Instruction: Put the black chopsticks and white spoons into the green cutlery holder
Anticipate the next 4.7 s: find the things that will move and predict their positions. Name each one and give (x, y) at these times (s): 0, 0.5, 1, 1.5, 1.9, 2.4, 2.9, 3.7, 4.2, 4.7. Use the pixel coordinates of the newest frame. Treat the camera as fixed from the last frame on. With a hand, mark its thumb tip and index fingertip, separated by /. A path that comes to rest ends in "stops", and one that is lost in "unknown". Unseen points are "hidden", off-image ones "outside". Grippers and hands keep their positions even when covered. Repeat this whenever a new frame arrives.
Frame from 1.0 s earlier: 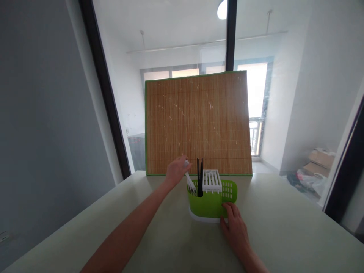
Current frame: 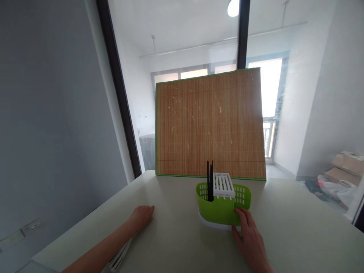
bunch of white spoons: (125, 246) (133, 244) (133, 237) stops
bunch of black chopsticks: (210, 182) (210, 182) (210, 182) (209, 183) (207, 184) (171, 165) (116, 221) (116, 231) (89, 248) (89, 248)
left hand: (150, 216)/(152, 213) (155, 210)/(150, 208) (209, 172)/(206, 173) (210, 170)/(207, 173) (211, 178)/(209, 185) (172, 148)/(172, 160) (135, 202)/(130, 206) (134, 210)/(129, 210) (167, 195)/(166, 187) (246, 225)/(246, 216)
right hand: (238, 224)/(235, 210) (238, 225)/(234, 211) (238, 226)/(234, 211) (238, 226)/(233, 211) (239, 226)/(234, 211) (238, 225)/(235, 212) (238, 225)/(235, 212) (239, 226)/(234, 211) (238, 224)/(235, 209) (254, 220)/(257, 210)

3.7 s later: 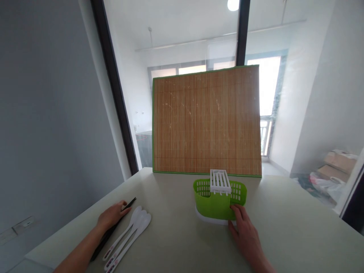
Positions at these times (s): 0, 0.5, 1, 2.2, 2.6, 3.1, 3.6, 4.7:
green cutlery holder: (219, 200) (219, 200) (221, 199) (138, 178) (135, 180) stops
bunch of black chopsticks: (113, 227) (84, 245) stops
left hand: (130, 207)/(126, 206) (164, 192)/(163, 184) (241, 221)/(242, 212) (145, 186)/(143, 189) (142, 185)/(142, 181) (209, 240)/(207, 241) (211, 250)/(209, 249) (122, 246)/(129, 232)
right hand: (235, 221)/(231, 207) (233, 219)/(231, 205) (250, 216)/(252, 206) (237, 220)/(235, 212) (235, 220)/(233, 213) (222, 237)/(217, 232) (220, 239)/(217, 240) (220, 238)/(215, 237)

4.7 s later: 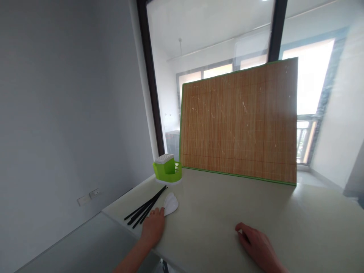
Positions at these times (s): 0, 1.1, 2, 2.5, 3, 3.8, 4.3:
green cutlery holder: (167, 170) (167, 170) (167, 170) (167, 170) (167, 170) (168, 170) (193, 178)
bunch of white spoons: (166, 209) (252, 254) (259, 235) stops
bunch of black chopsticks: (146, 206) (146, 206) (158, 202) (217, 227) (231, 222) (236, 206) (236, 206)
right hand: (242, 234)/(237, 232) (248, 228)/(244, 222) (248, 228)/(245, 219) (242, 232)/(234, 222) (233, 243)/(229, 242) (233, 246)/(228, 241) (232, 246)/(227, 241)

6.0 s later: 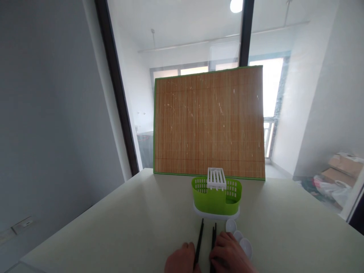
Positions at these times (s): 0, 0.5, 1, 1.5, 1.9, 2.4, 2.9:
pair of black chopsticks: (198, 244) (190, 241) (186, 224) (200, 222) (201, 223) (186, 166) (204, 175)
left hand: (190, 265)/(192, 256) (180, 257)/(183, 253) (187, 229)/(189, 230) (201, 226)/(201, 226) (202, 225)/(205, 221) (188, 167)/(188, 164) (205, 173)/(205, 172)
right hand: (214, 263)/(211, 262) (215, 258)/(214, 261) (199, 261)/(193, 239) (198, 244)/(196, 244) (200, 248)/(198, 249) (204, 247)/(196, 233) (202, 252)/(196, 249)

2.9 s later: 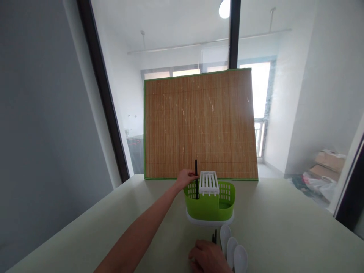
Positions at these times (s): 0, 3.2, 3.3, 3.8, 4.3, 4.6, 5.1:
pair of black chopsticks: hidden hidden (193, 253) (194, 237) (192, 237) (191, 234) (190, 233)
right hand: (196, 264)/(190, 261) (207, 231)/(203, 228) (205, 232)/(204, 228) (190, 265)/(184, 245) (191, 257)/(188, 258) (193, 264)/(189, 264) (194, 266)/(190, 263)

